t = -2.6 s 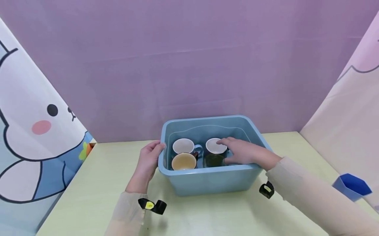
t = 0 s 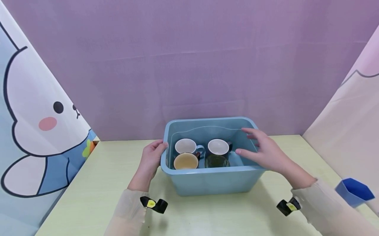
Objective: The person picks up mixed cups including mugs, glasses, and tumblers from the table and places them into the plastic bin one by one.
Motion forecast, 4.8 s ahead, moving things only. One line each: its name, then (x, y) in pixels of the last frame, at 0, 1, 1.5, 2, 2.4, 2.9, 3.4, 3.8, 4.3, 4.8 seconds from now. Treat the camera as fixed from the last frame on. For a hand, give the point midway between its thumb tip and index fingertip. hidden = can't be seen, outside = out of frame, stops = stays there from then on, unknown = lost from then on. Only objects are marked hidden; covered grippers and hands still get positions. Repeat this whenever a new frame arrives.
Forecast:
right hand: (239, 141) (252, 143) (261, 145) (267, 148) (273, 150) (282, 152) (292, 155) (300, 158) (315, 162) (323, 164)

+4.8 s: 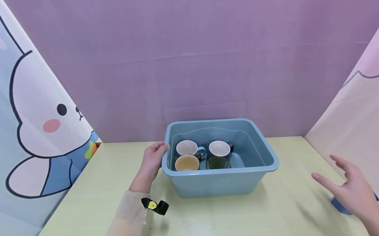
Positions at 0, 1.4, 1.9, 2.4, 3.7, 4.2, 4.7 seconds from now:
blue hexagonal plastic cup: (341, 205) (341, 205) (341, 205) (341, 205) hidden hidden (331, 183)
right hand: (325, 165) (348, 167) (356, 168) (358, 172) unknown

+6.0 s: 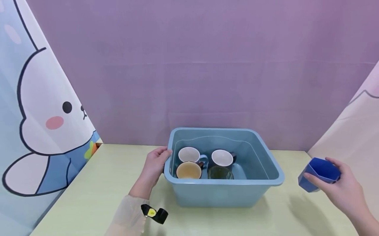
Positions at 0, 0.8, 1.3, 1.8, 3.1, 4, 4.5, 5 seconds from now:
blue hexagonal plastic cup: (319, 174) (312, 166) (307, 162) (302, 158) (297, 149) (282, 148) (272, 146) (265, 148)
right hand: (318, 167) (310, 158) (305, 153) (300, 149) (294, 140) (278, 139) (268, 138) (260, 140)

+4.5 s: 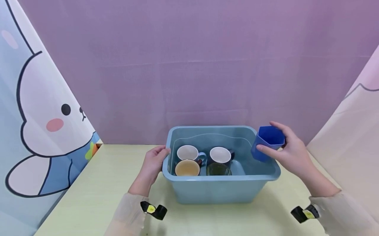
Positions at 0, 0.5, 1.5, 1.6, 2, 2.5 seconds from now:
blue hexagonal plastic cup: (268, 143) (261, 144) (244, 148) (242, 148) (238, 150) (236, 154)
right hand: (264, 135) (256, 137) (238, 141) (237, 142) (232, 144) (231, 148)

